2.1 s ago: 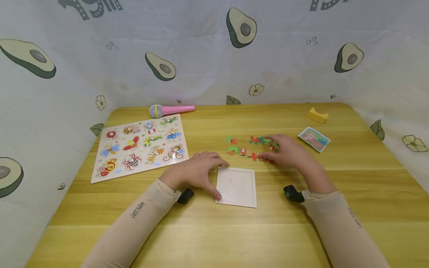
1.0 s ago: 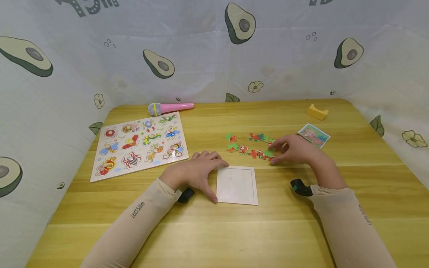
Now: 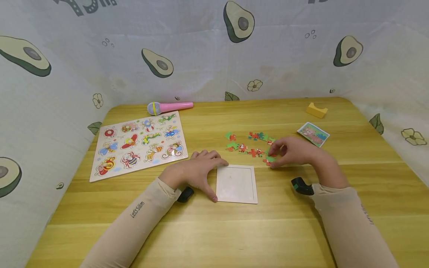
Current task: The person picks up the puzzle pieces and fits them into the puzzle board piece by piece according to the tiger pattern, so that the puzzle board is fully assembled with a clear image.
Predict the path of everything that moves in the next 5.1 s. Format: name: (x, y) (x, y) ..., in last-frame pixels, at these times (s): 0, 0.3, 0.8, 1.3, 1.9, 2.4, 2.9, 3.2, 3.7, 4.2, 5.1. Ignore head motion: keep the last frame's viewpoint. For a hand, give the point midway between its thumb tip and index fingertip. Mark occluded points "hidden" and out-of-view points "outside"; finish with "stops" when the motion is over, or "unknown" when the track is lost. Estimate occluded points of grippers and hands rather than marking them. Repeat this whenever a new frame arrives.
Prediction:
green corner puzzle piece with tiger ear: (269, 155) (270, 153) (270, 155) (272, 153) (273, 153) (274, 152) (275, 153) (275, 152) (276, 149) (263, 154) (233, 170)
right hand: (279, 163) (281, 156) (282, 157) (283, 153) (282, 154) (282, 155) (283, 155) (284, 154) (287, 150) (272, 156) (244, 171)

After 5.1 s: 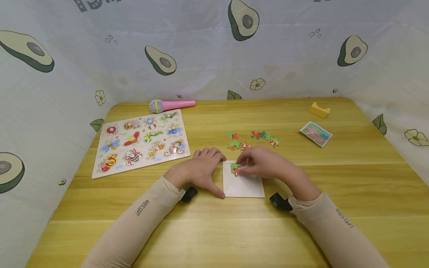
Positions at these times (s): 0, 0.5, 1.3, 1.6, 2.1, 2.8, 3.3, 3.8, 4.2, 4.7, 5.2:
right hand: (247, 170) (242, 170) (242, 171) (253, 163) (279, 152) (281, 149) (268, 150) (257, 149) stops

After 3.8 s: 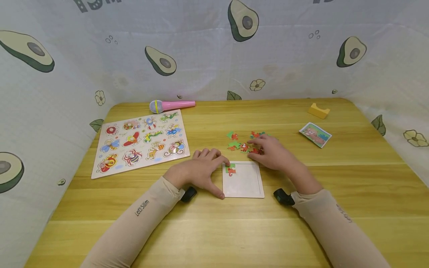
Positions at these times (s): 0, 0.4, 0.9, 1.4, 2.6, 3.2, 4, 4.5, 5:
edge puzzle piece with tiger face: (243, 147) (243, 147) (244, 148) (247, 149) (254, 148) (254, 148) (254, 148) (250, 156) (243, 170)
right hand: (256, 150) (255, 149) (254, 149) (256, 151) (265, 148) (265, 146) (264, 148) (261, 159) (255, 172)

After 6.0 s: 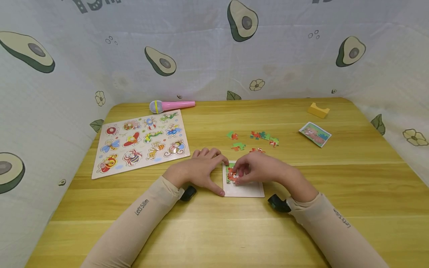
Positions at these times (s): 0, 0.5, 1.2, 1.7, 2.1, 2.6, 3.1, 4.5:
left hand: (235, 180) (235, 180) (235, 180) (235, 180) (236, 180) (235, 180) (236, 171) (238, 172)
right hand: (243, 181) (244, 180) (243, 177) (242, 178) (242, 180) (241, 180) (243, 177) (259, 176)

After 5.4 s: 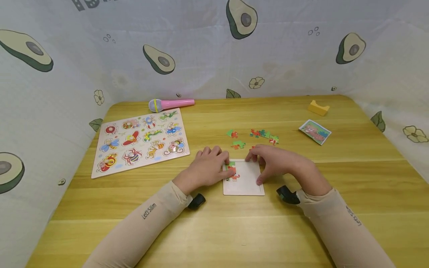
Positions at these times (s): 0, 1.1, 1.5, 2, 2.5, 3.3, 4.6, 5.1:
orange-red tiger body puzzle piece: (255, 147) (255, 147) (255, 147) (255, 147) (256, 150) (258, 153) (253, 157) (246, 169)
right hand: (259, 174) (277, 159) (282, 152) (269, 150) (267, 150) (265, 152) (260, 158) (254, 168)

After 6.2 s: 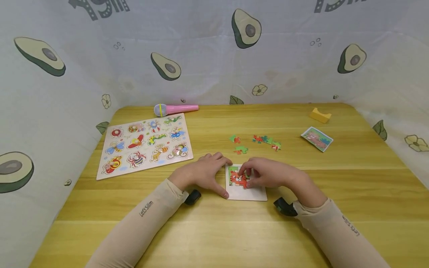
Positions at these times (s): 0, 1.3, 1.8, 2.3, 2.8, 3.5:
right hand: (252, 182) (251, 184) (251, 184) (251, 185) (253, 184) (285, 166)

